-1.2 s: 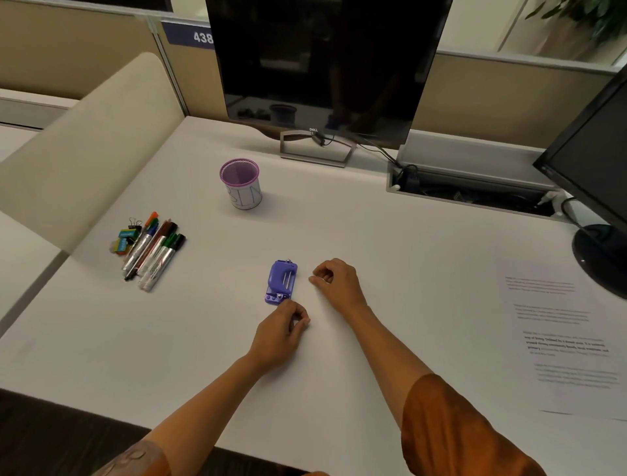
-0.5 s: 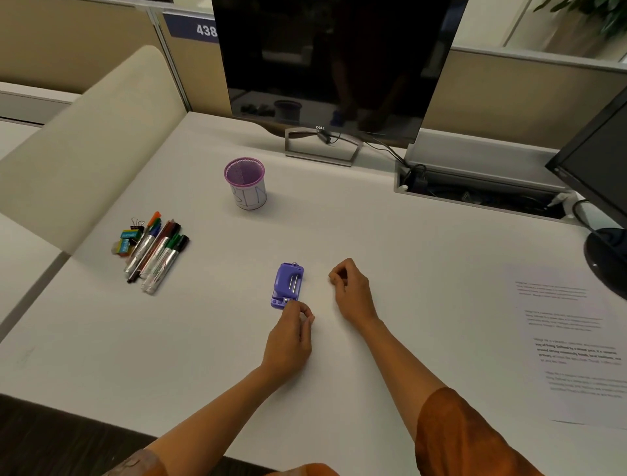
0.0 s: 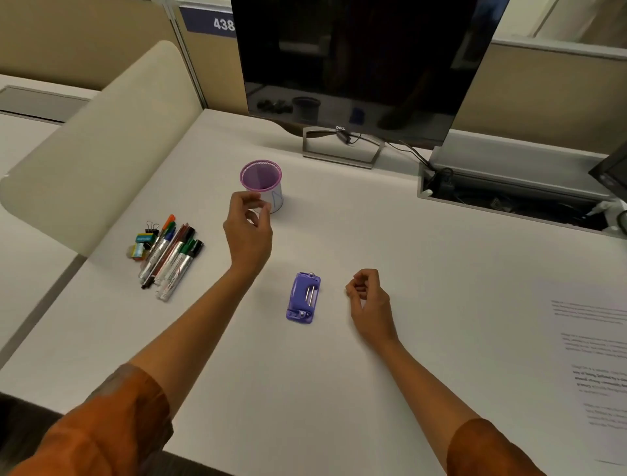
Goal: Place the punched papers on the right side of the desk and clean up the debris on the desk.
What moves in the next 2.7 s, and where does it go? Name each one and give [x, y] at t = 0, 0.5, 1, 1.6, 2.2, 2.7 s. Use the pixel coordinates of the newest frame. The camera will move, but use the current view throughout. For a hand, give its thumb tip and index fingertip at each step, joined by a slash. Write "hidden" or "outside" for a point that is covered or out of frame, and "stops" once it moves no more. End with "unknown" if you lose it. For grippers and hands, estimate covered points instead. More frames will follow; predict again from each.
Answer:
tiny white paper scraps: [349, 286] [349, 285] [348, 285] [285, 179] [279, 167] hidden
left hand: [266, 209]/[259, 200] [253, 163]/[243, 146] [280, 246]/[280, 234] [285, 246]/[283, 227] stops
right hand: [352, 287]/[356, 281] [353, 287]/[356, 283] [353, 287]/[354, 285] [285, 181]/[288, 176] [280, 166]/[285, 166] [352, 224]/[350, 231]

